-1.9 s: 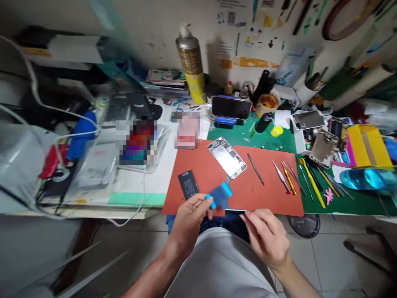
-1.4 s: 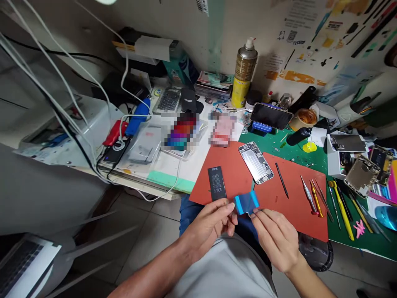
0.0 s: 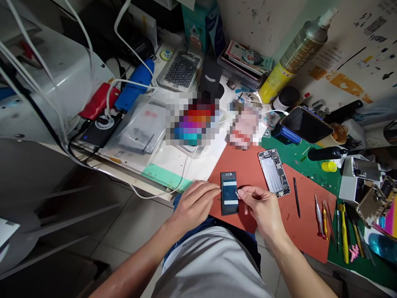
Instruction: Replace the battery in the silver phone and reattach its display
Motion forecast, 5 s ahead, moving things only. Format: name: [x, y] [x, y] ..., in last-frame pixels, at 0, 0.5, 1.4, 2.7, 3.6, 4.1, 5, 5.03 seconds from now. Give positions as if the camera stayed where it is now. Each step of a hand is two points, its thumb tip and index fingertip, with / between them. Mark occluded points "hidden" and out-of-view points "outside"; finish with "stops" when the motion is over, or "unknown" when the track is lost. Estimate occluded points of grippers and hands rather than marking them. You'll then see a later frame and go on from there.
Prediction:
black phone battery: [229, 193] [229, 193] [229, 193] [229, 193] [229, 192] [232, 195] [231, 221] [230, 221]
battery adhesive sheet with blue film: [230, 193] [230, 192] [231, 193] [231, 196] [231, 194] [232, 195] [232, 225] [232, 225]
left hand: [210, 196]/[224, 192] [212, 197]/[226, 191] [214, 202]/[235, 190] [223, 214]/[241, 192] [221, 218]/[242, 206] [214, 224]/[235, 215] [246, 225]/[236, 216] [246, 223]/[237, 214]
right hand: [239, 189]/[238, 192] [237, 188]/[238, 192] [237, 187]/[238, 194] [258, 207]/[253, 206] [250, 223]/[242, 224] [248, 218]/[244, 205] [234, 234]/[231, 238] [234, 233]/[231, 238]

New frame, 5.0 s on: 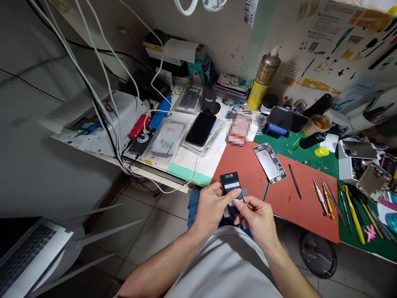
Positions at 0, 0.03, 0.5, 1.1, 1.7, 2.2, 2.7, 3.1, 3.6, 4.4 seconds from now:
black phone battery: [232, 193] [232, 193] [235, 195] [245, 192] [243, 195] [237, 195] [237, 191] [238, 203] [245, 187] [244, 186]
battery adhesive sheet with blue film: [233, 195] [233, 195] [236, 196] [245, 194] [244, 195] [238, 197] [238, 193] [245, 193] [255, 193] hidden
left hand: [241, 190]/[236, 190] [241, 189]/[236, 188] [238, 181]/[241, 185] [221, 175]/[225, 166] [198, 147]/[193, 135] [239, 186]/[239, 193] [243, 185]/[237, 186] [222, 170]/[235, 192] [246, 188]/[243, 196] [245, 191]/[243, 196]
right hand: [235, 200]/[235, 210] [235, 200]/[235, 210] [240, 202]/[235, 210] [247, 199]/[244, 205] [246, 201]/[242, 207] [237, 205]/[237, 210] [233, 197]/[239, 209] [251, 200]/[246, 197] [247, 191]/[247, 203] [254, 186]/[246, 191]

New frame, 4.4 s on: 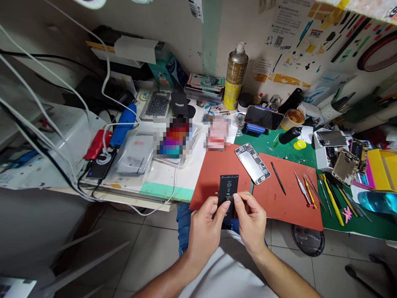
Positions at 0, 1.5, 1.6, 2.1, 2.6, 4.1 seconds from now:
black phone battery: [227, 197] [228, 195] [230, 197] [230, 197] [238, 207] [228, 200]
left hand: [228, 203]/[228, 207] [230, 203]/[229, 204] [231, 204]/[230, 206] [228, 201]/[228, 204] [213, 191]/[216, 199] [231, 206]/[225, 208]
right hand: [236, 196]/[230, 201] [238, 194]/[232, 203] [232, 198]/[233, 205] [232, 200]/[232, 205] [243, 206]/[236, 206] [234, 191]/[232, 201]

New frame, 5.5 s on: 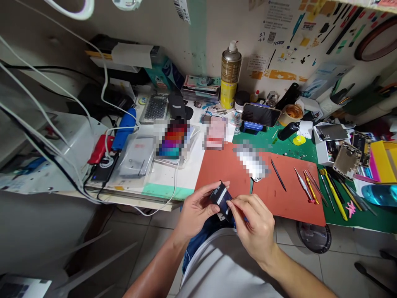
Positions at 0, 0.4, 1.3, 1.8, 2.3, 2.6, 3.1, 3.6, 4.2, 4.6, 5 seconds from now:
black phone battery: [223, 201] [218, 195] hidden hidden [243, 195] [245, 198] [213, 187] [198, 202] [196, 205] [207, 198] [213, 200]
opened silver phone body: [251, 161] [251, 161] [251, 161] [251, 161] [251, 161] [251, 161] [251, 161] [246, 156] [222, 188] [229, 187] [229, 187]
battery adhesive sheet with blue film: [225, 204] [221, 215] [364, 233] hidden hidden hidden hidden hidden hidden hidden hidden
left hand: [217, 208]/[218, 184] [209, 202]/[208, 178] unknown
right hand: [234, 204]/[229, 205] [233, 228]/[224, 230] [396, 232]/[389, 229] unknown

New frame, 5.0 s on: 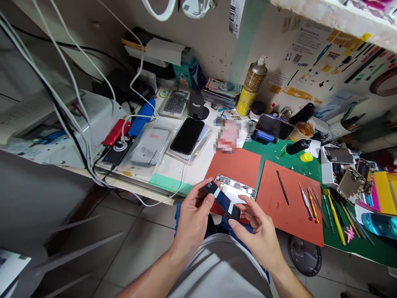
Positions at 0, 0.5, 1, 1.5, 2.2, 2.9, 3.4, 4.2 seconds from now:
black phone battery: [222, 200] [236, 216] [236, 206] [236, 198] [237, 193] stops
left hand: [211, 191]/[212, 180] [217, 214]/[224, 198] [224, 207]/[235, 194] [225, 200]/[234, 189] [227, 195]/[232, 184] [225, 197]/[232, 184] [223, 200]/[232, 184] [226, 197]/[232, 184]
right hand: [232, 221]/[238, 197] [248, 222]/[234, 215] [250, 226]/[258, 206] [247, 212]/[249, 198] [254, 202]/[256, 192] [246, 187]/[246, 188] [245, 186]/[244, 189] [245, 201]/[248, 193]

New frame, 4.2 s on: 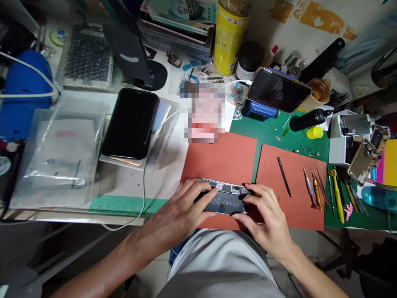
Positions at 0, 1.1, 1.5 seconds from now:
black phone battery: [223, 203] [220, 203] [210, 223]
opened silver phone body: [223, 197] [221, 198] [212, 216]
left hand: [213, 209]/[220, 191] [202, 223]/[208, 232] [206, 219]/[207, 200]
right hand: [239, 210]/[242, 201] [239, 214]/[242, 192] [228, 242]/[246, 208]

